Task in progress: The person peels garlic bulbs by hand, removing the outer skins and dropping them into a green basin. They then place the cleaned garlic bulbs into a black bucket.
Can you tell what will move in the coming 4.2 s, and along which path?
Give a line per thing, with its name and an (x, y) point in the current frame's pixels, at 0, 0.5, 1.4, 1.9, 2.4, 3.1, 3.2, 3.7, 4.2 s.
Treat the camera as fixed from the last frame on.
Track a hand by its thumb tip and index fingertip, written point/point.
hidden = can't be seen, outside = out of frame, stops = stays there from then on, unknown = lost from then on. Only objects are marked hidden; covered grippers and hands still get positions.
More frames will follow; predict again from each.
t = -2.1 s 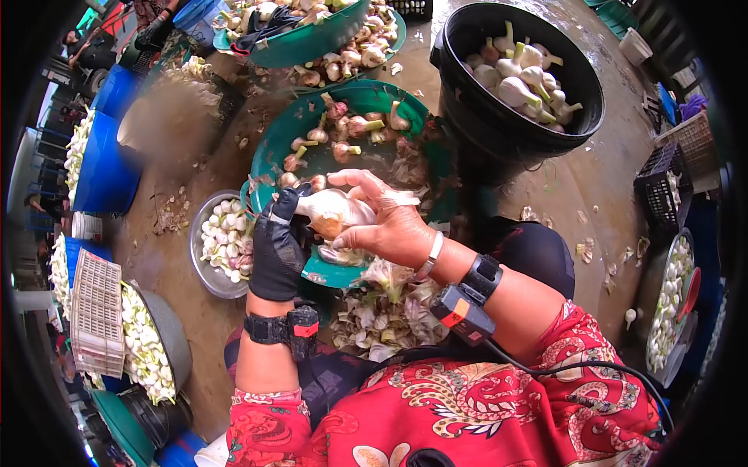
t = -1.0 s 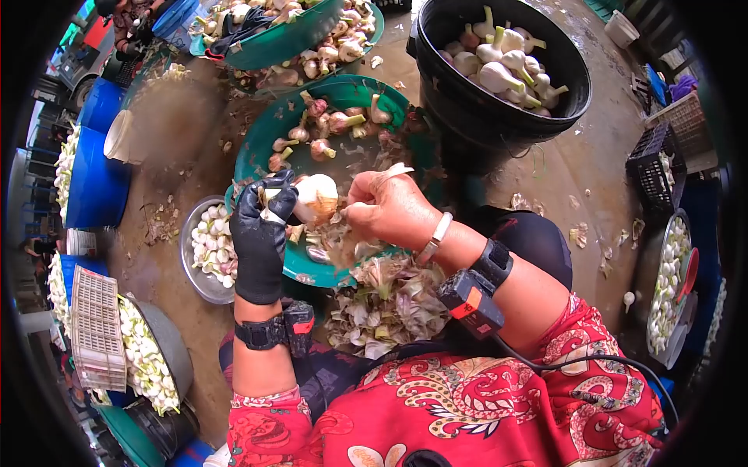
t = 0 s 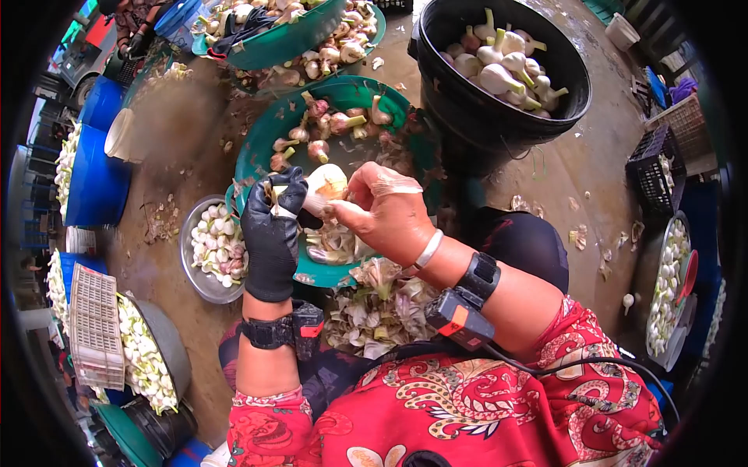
white garlic bulb with stem: (325, 188) (330, 186) (338, 177) hidden hidden hidden hidden hidden hidden
large pink-streaked garlic bulb: hidden hidden hidden hidden hidden (316, 195) (314, 193) (298, 202) (307, 213)
left hand: (297, 185)/(297, 175) (331, 208)/(320, 192) (329, 202)/(320, 181) (299, 91)/(311, 71) (303, 235)/(293, 206) (306, 238)/(309, 214) (290, 221)/(296, 196) (299, 229)/(293, 179) (319, 234)/(310, 189)
right hand: (340, 206)/(357, 198) (356, 185)/(360, 188) (371, 170)/(373, 174) (379, 207)/(377, 207) (382, 174)/(383, 169) (333, 220)/(318, 178) (326, 223)/(317, 165) (322, 200)/(315, 177) (331, 200)/(335, 196)

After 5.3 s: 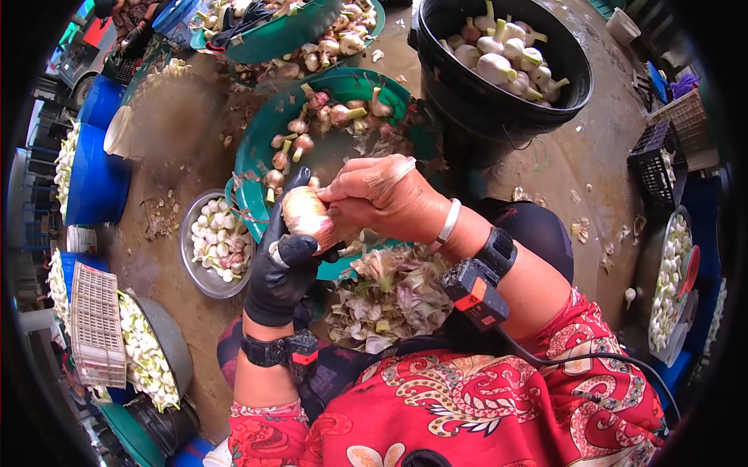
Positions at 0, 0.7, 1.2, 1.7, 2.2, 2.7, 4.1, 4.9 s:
large pink-streaked garlic bulb: (307, 216) (331, 227) (324, 219) (296, 200) (307, 179) (516, 9) hidden hidden
large pale garlic bulb: hidden hidden hidden hidden hidden hidden (305, 178) (313, 196)
left hand: (303, 241)/(308, 183) (355, 278)/(329, 187) (351, 246)/(318, 173) (278, 210)/(289, 171) (249, 189)/(269, 173) (315, 43)/(332, 31) (334, 220)/(291, 155) (334, 212)/(302, 162)
right hand: (337, 213)/(328, 197) (343, 193)/(341, 198) (337, 179)/(341, 184) (326, 187)/(312, 196) (351, 146)/(335, 153) (375, 244)/(377, 216) (325, 182)/(323, 167) (335, 179)/(340, 179)

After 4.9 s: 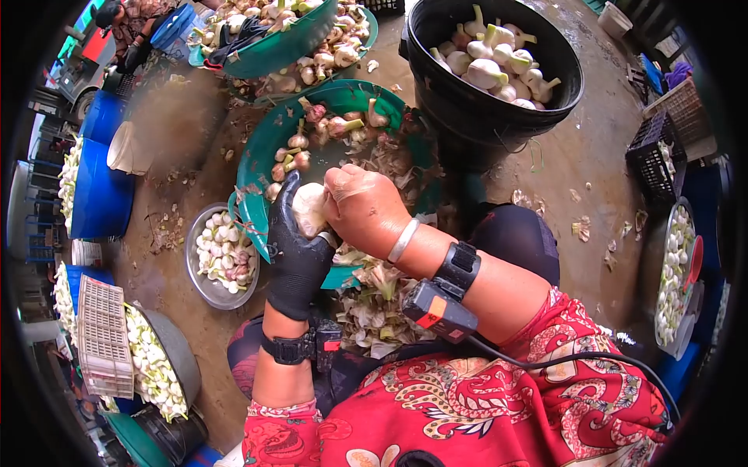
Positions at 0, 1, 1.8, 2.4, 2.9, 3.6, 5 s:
large pale garlic bulb: (311, 208) (313, 213) (328, 226) (300, 217) (317, 209) hidden (446, 39)
left hand: (331, 222)/(299, 176) (308, 246)/(308, 190) (350, 258)/(321, 186) (318, 244)/(286, 177) (328, 216)/(318, 188) (319, 206)/(310, 197) (308, 218)/(295, 178)
right hand: (331, 191)/(335, 191) (335, 211)/(330, 198) (343, 198)/(344, 203) (328, 200)/(323, 222) (341, 188)/(328, 193) (378, 194)/(368, 190) (321, 193)/(320, 195)

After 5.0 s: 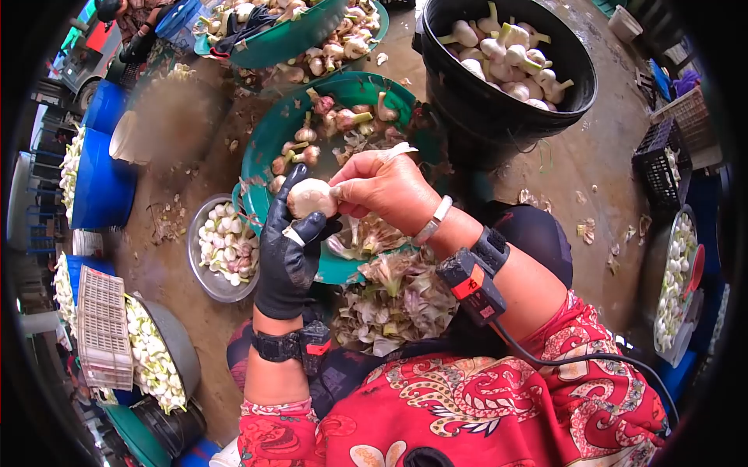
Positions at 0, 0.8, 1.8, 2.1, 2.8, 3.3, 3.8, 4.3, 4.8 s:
small pinkish garlic bulb: (311, 200) (319, 212) (318, 202) (324, 205) (338, 200) (349, 208) (353, 195) stops
left hand: (318, 214)/(305, 172) (332, 233)/(315, 182) (351, 216)/(312, 167) (358, 216)/(320, 176) (360, 215)/(329, 167) (327, 202)/(331, 186) (329, 209)/(331, 186) (327, 217)/(330, 189) (259, 215)/(262, 195)
right hand: (333, 189)/(331, 191) (360, 181)/(358, 186) (344, 204)/(347, 201) (352, 201)/(352, 201) (350, 175)/(356, 190) (347, 207)/(342, 188) (358, 205)/(347, 181) (351, 216)/(344, 177) (385, 189)/(339, 161)

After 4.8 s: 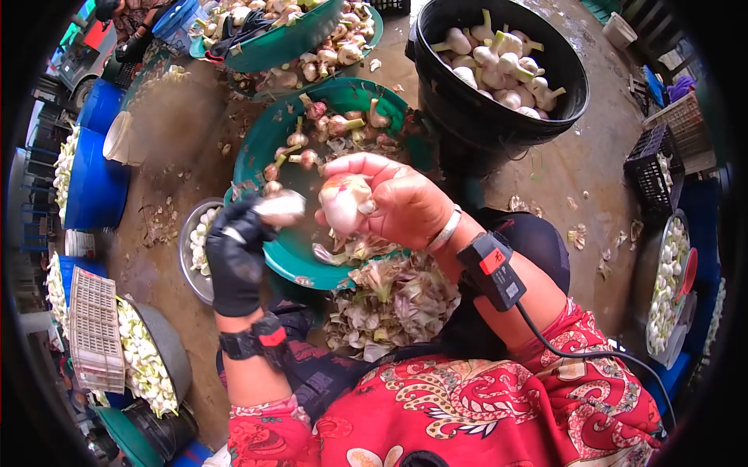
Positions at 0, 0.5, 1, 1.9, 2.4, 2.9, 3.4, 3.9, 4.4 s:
small pinkish garlic bulb: (345, 202) (304, 206) (309, 211) (327, 221) (317, 202) (330, 199) (327, 205) stops
left hand: (251, 221)/(254, 200) (300, 226)/(292, 181) (325, 226)/(300, 185) (339, 229)/(330, 198) (319, 215)/(311, 180) (333, 214)/(322, 179) (344, 218)/(322, 184) (318, 210)/(317, 178) (301, 213)/(309, 179)
right hand: (375, 197)/(330, 168) (327, 203)/(317, 179) (333, 209)/(337, 210) (338, 191)/(347, 194) (340, 209)/(348, 208) (350, 201)/(355, 198) (345, 198)/(347, 188) (362, 179)/(359, 186) (422, 129)/(409, 125)

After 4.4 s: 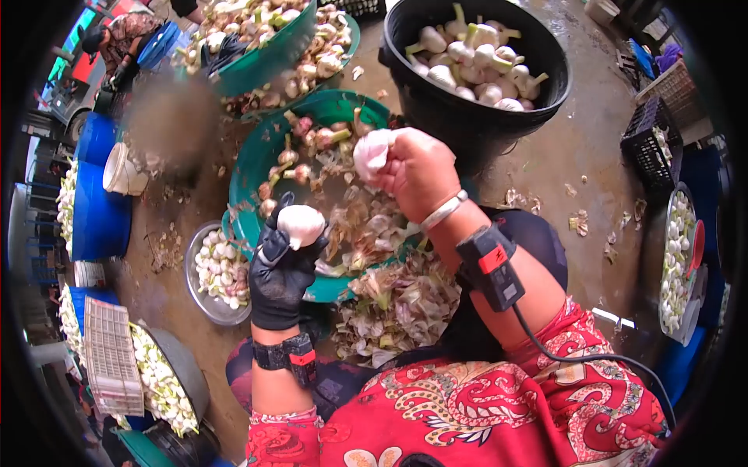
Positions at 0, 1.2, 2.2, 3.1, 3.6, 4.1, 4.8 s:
garlic bulb with long green stem: hidden (298, 210) (303, 213) (272, 228) (283, 231) (289, 235) (268, 223)
left hand: (280, 238)/(287, 202) (288, 203)/(291, 202) (258, 226)/(269, 218) (248, 239)/(257, 221) (266, 235)/(267, 226) (266, 251)/(273, 229) (232, 226)/(244, 209)
right hand: (389, 141)/(376, 138) (342, 192)/(338, 186) (304, 229)/(296, 196) (274, 228)/(271, 201) (285, 210)/(268, 207) (299, 219)/(287, 217) (351, 297)/(339, 289)

